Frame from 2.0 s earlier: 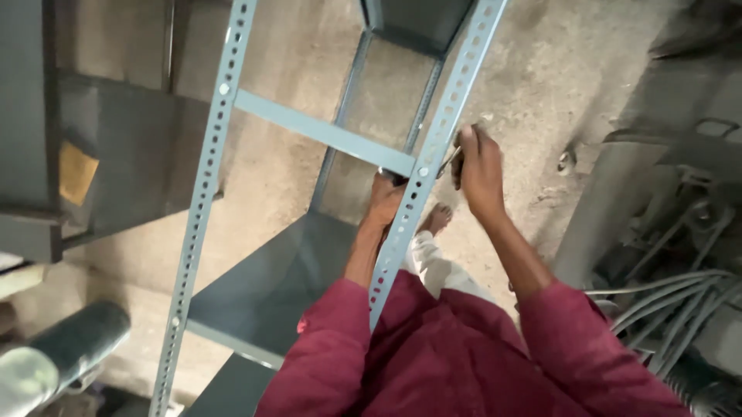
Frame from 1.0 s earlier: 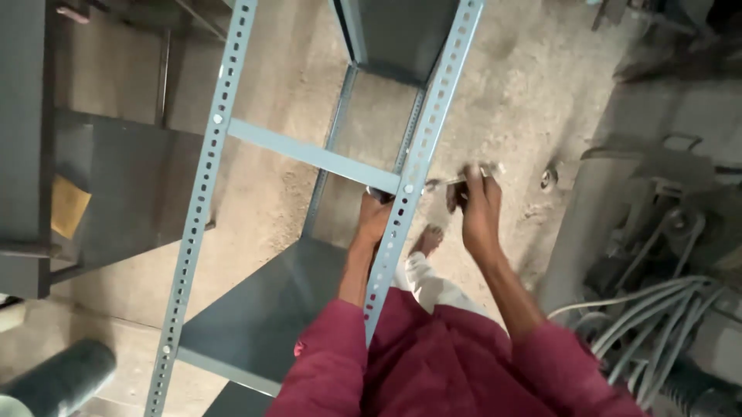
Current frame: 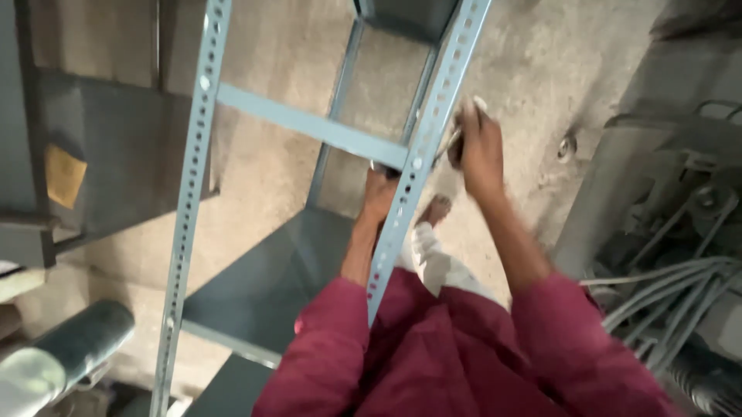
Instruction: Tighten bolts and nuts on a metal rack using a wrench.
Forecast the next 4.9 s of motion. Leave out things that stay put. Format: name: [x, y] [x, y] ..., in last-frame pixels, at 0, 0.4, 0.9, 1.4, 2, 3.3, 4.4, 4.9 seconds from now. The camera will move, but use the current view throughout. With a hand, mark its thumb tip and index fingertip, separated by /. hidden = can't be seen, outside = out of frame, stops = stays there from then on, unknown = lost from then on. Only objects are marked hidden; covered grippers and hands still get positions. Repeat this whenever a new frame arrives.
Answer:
silver combination wrench: [454, 137] [465, 175] [462, 161] [473, 180] [466, 132] [492, 114] [474, 143] [469, 171]
small steel wrench: [380, 169] [384, 168] [388, 173] [392, 166] [392, 161] [401, 168] [398, 187] [396, 175]
left hand: [413, 167]/[411, 162] [416, 172]/[413, 166] [419, 174]/[418, 170] [421, 168]/[420, 164] [422, 166]/[417, 161] [429, 184]/[424, 172] [426, 194]/[421, 180] [430, 178]/[424, 164]
right hand: [457, 120]/[449, 135] [479, 178]/[465, 182] [465, 141]/[457, 155] [484, 179]/[475, 179] [474, 106]/[456, 128] [488, 83]/[516, 76] [501, 82]/[514, 89] [489, 146]/[477, 174]

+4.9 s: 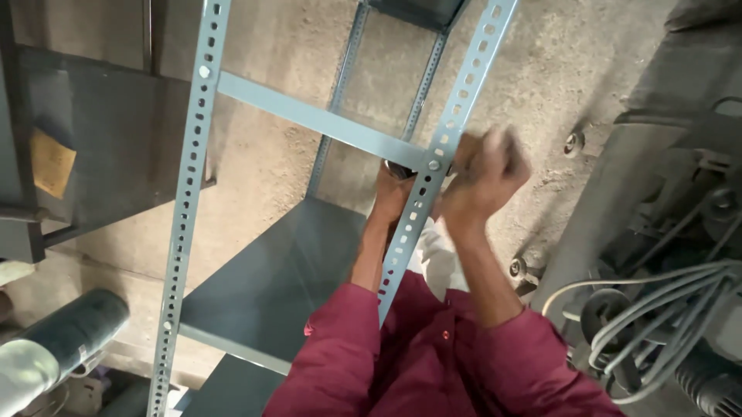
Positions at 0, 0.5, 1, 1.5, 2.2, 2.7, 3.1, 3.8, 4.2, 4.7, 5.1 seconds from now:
silver combination wrench: [473, 162] [478, 157] [477, 160] [494, 159] [482, 152] [476, 57] [488, 165] [523, 47] [488, 136] [522, 307] [451, 182]
small steel wrench: [395, 169] [393, 184] [397, 166] [397, 167] [400, 158] [388, 140] [406, 159] [410, 106] [406, 172] [236, 300] [261, 311]
left hand: [431, 171]/[424, 157] [426, 189]/[418, 174] [429, 172]/[418, 153] [427, 170]/[425, 164] [440, 164]/[433, 154] [431, 158]/[426, 161] [435, 160]/[424, 159] [452, 169]/[434, 146] [434, 172]/[421, 153] [258, 264]/[273, 256] [259, 281]/[273, 275]
right hand: [494, 136]/[482, 166] [524, 86]/[510, 107] [510, 107]/[496, 130] [554, 105]/[529, 132] [514, 109]/[499, 135] [488, 71]/[494, 76] [546, 114]/[520, 149] [529, 36]/[552, 20] [496, 93]/[487, 102] [511, 264]/[501, 268] [464, 158]/[457, 165]

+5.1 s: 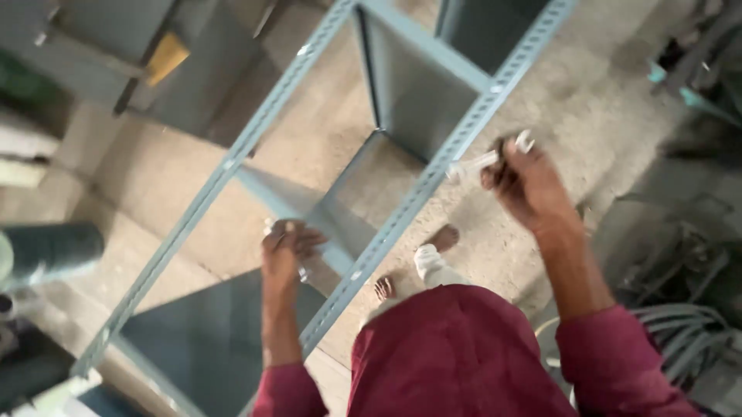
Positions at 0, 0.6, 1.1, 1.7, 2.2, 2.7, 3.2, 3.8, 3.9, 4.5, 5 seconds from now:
silver combination wrench: [488, 159] [437, 177] [409, 237] [445, 183] [448, 192] [398, 217] [445, 184] [440, 189] [441, 192] [448, 199] [415, 207]
small steel wrench: [285, 248] [366, 177] [372, 174] [373, 170] [381, 174] [379, 168] [378, 171] [379, 169] [380, 169] [384, 175] [384, 165]
left hand: [292, 220]/[304, 220] [387, 173]/[386, 189] [382, 167]/[384, 176] [383, 164]/[384, 173] [386, 164]/[387, 167] [390, 162]/[391, 162] stops
right hand: [504, 140]/[496, 147] [446, 166]/[447, 172] [415, 248]/[414, 254] [446, 198]/[452, 200] [460, 197]/[455, 200] [403, 231]/[398, 239] [453, 183]/[459, 192] [446, 188]/[453, 199] [443, 193]/[447, 204] [451, 202]/[456, 214] [422, 210]/[414, 231]

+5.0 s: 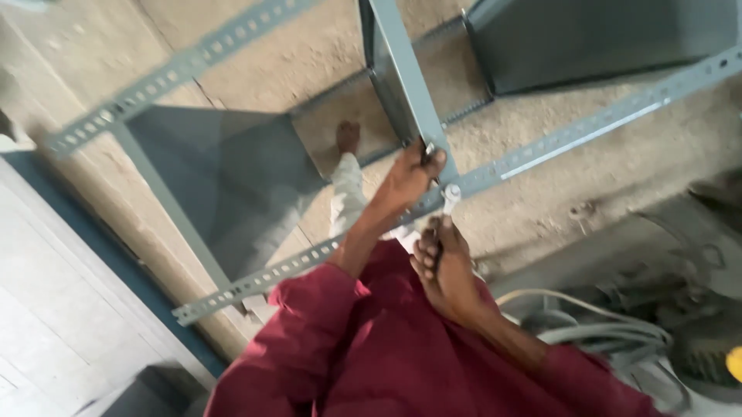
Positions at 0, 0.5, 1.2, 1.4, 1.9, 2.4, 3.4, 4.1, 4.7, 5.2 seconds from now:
silver combination wrench: [446, 217] [443, 228] [446, 220] [473, 209] [471, 211] [475, 211] [447, 223] [474, 212] [431, 215] [462, 210]
left hand: [441, 162]/[437, 164] [439, 159]/[434, 162] [435, 155]/[429, 155] stops
right hand: [453, 224]/[436, 240] [447, 225]/[436, 236] [447, 221]/[436, 239] [471, 206]/[466, 230] [466, 209]/[467, 234] [473, 206]/[475, 230] [445, 220]/[440, 251] [473, 215]/[486, 238] [436, 217]/[426, 238] [454, 218]/[456, 239]

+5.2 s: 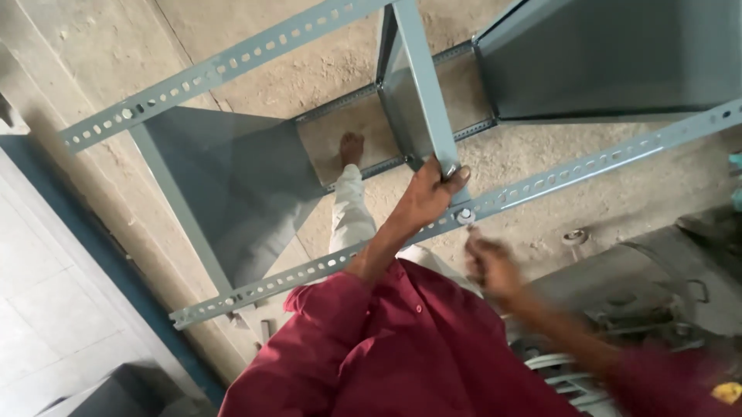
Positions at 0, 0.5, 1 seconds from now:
right hand: [466, 243]/[466, 264] [477, 230]/[481, 258] [475, 243]/[473, 264]

